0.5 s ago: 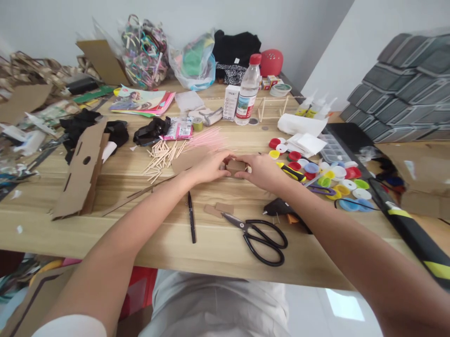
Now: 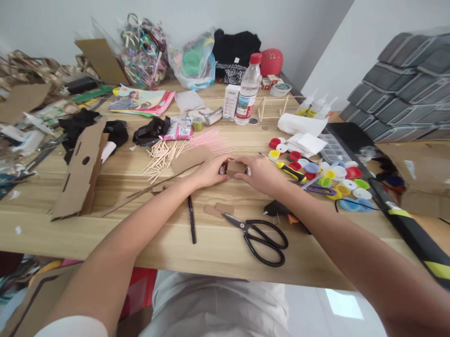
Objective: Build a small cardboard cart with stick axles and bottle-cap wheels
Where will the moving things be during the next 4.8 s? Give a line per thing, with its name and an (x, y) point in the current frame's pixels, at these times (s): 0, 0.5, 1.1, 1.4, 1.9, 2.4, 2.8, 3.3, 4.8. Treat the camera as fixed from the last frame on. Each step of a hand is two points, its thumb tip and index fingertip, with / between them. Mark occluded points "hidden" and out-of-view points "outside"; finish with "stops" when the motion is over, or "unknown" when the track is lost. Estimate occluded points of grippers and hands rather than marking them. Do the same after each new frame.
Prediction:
black hot glue gun: (282, 210) (282, 210) (282, 210) (282, 210) (282, 210) (282, 210) (282, 210) (282, 210) (328, 180)
right hand: (235, 174)/(230, 162) (233, 174)/(228, 162) (233, 173)/(228, 162) (232, 173)/(228, 163) (232, 169)/(225, 162) (233, 169)/(225, 162) (233, 169)/(226, 162) (233, 170)/(226, 162) (295, 197)/(294, 193)

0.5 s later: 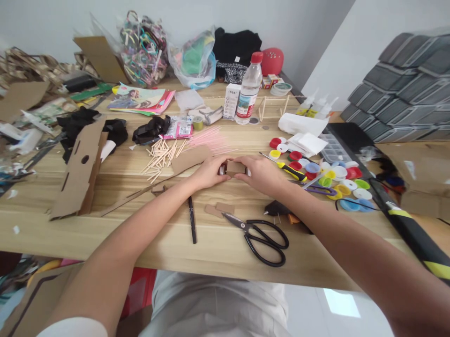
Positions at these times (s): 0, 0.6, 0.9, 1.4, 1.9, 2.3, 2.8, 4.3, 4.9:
black hot glue gun: (282, 210) (282, 210) (282, 210) (282, 210) (282, 210) (282, 210) (282, 210) (330, 180) (256, 177)
left hand: (227, 177)/(234, 161) (228, 178)/(233, 159) (228, 175)/(234, 161) (230, 173)/(235, 161) (229, 171)/(235, 159) (228, 174)/(234, 160) (229, 173)/(234, 159) (230, 171)/(235, 159) (229, 168)/(234, 155)
right hand: (234, 174)/(228, 162) (233, 173)/(228, 162) (233, 173)/(228, 162) (232, 168)/(226, 162) (233, 168)/(225, 161) (233, 169)/(226, 162) (233, 169)/(226, 161) (297, 197)/(296, 193) (246, 183)/(258, 195)

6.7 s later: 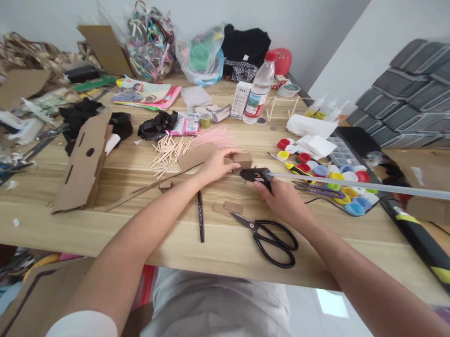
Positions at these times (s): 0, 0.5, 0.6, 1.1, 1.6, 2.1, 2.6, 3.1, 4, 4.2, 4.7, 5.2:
small rectangular cardboard piece: (243, 160) (243, 161) (243, 161) (243, 161) (243, 161) (244, 162) (231, 141) (226, 139) (219, 144) (222, 147) stops
black hot glue gun: (259, 176) (261, 176) (261, 176) (264, 177) (265, 177) (269, 177) (288, 151) (270, 149) (252, 147) (249, 152) stops
left hand: (237, 166)/(241, 154) (237, 167)/(241, 154) (236, 167)/(241, 155) (237, 167)/(242, 155) (238, 168)/(243, 156) (239, 167)/(243, 155) (230, 144)/(225, 134) (224, 142)/(219, 133) (220, 147)/(212, 139) (224, 149)/(216, 141) stops
right hand: (250, 182)/(263, 191) (251, 181)/(265, 189) (251, 181)/(264, 190) (255, 182)/(260, 189) (259, 183)/(264, 191) (265, 183)/(269, 192) (273, 153)/(278, 169) (254, 150)/(273, 166) (247, 154)/(260, 159) (247, 158)/(262, 159) (245, 159)/(255, 162) (247, 161)/(253, 162)

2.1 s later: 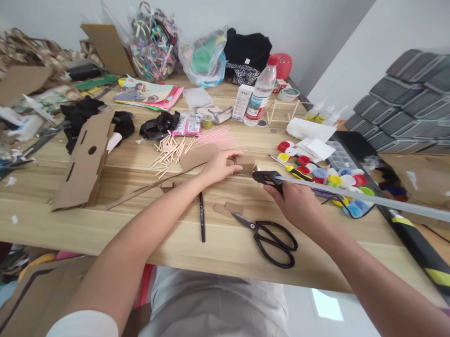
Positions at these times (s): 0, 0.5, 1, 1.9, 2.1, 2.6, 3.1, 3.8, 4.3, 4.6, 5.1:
small rectangular cardboard piece: (245, 163) (233, 143) (228, 140) (221, 145) (224, 148) stops
black hot glue gun: (270, 179) (289, 154) (271, 151) (254, 148) (251, 153) (248, 155) (250, 156) (253, 155) stops
left hand: (240, 168)/(244, 156) (232, 146)/(227, 136) (226, 143)/(221, 134) (222, 148)/(214, 140) (226, 150)/(218, 142) stops
right hand: (265, 184)/(269, 194) (275, 156)/(279, 170) (256, 151)/(274, 168) (249, 155)/(261, 160) (249, 159)/(263, 161) (246, 160)/(256, 164) (248, 162)/(254, 164) unknown

